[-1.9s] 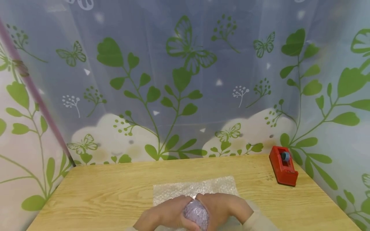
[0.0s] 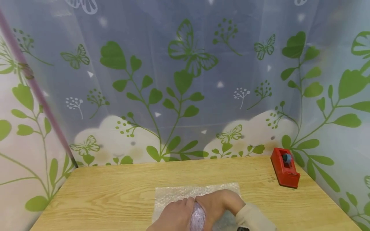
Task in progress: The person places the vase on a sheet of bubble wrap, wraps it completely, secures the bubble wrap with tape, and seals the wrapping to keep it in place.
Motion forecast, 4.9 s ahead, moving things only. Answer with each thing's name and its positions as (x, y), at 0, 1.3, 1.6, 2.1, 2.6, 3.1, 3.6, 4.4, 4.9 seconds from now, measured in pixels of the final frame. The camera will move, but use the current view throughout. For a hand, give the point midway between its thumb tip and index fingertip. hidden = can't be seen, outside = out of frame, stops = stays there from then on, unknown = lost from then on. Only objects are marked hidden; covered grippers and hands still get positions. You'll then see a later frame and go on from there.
right hand: (196, 221) (198, 210) (200, 211) (201, 207) (198, 210) (196, 212) stops

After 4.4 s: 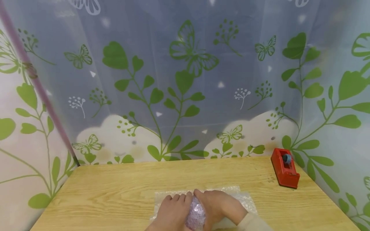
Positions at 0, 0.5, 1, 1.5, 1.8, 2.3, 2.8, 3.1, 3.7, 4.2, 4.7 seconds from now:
left hand: (195, 208) (195, 211) (195, 215) (195, 216) (196, 216) (196, 213) (194, 212) (194, 212) (197, 218) (191, 214) (195, 211)

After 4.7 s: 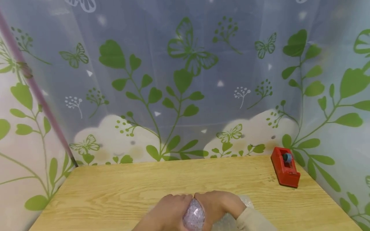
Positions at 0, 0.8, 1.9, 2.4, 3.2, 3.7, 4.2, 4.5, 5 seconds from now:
purple and blue vase in bubble wrap: (198, 214) (199, 213) (200, 208) (201, 207) (198, 215) (194, 214) (195, 214) (194, 214) (197, 213)
left hand: (195, 212) (190, 196) (193, 207) (193, 205) (192, 220) (191, 211) (193, 206) (192, 208) (193, 209)
right hand: (196, 216) (198, 215) (198, 198) (197, 201) (194, 214) (193, 213) (192, 210) (194, 213) (196, 206)

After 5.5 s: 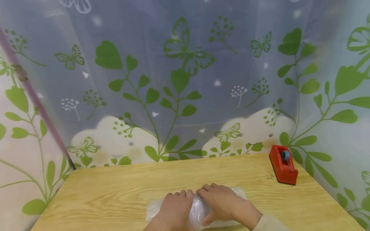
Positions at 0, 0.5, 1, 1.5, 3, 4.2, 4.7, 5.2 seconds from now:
right hand: (199, 205) (200, 204) (194, 204) (195, 206) (200, 189) (285, 166) unknown

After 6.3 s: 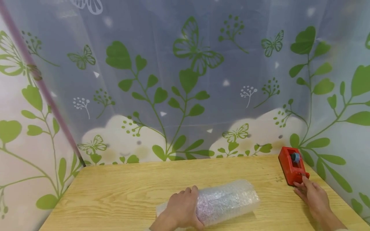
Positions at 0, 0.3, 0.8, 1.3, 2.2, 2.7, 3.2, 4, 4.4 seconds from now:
strip of clear tape: hidden hidden hidden hidden hidden hidden (301, 174) (294, 183) (256, 187)
right hand: (295, 175) (295, 176) (295, 175) (296, 177) (295, 177) (295, 175) (295, 174) (287, 181) (256, 179)

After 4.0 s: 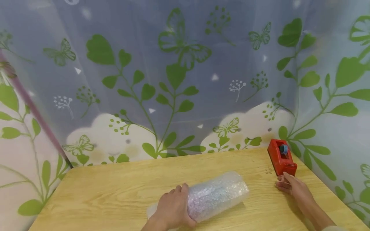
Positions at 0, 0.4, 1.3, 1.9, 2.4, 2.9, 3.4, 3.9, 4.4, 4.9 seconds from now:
strip of clear tape: (282, 175) (246, 181) (196, 199) (196, 201) (196, 200) stops
left hand: (191, 204) (191, 204) (191, 204) (191, 196) (197, 198) (198, 198) (197, 199) (197, 199) (194, 199) (193, 199)
right hand: (276, 173) (246, 174) (195, 195) (195, 198) (195, 199) (201, 208) (200, 171) (198, 179) (197, 185) (197, 193)

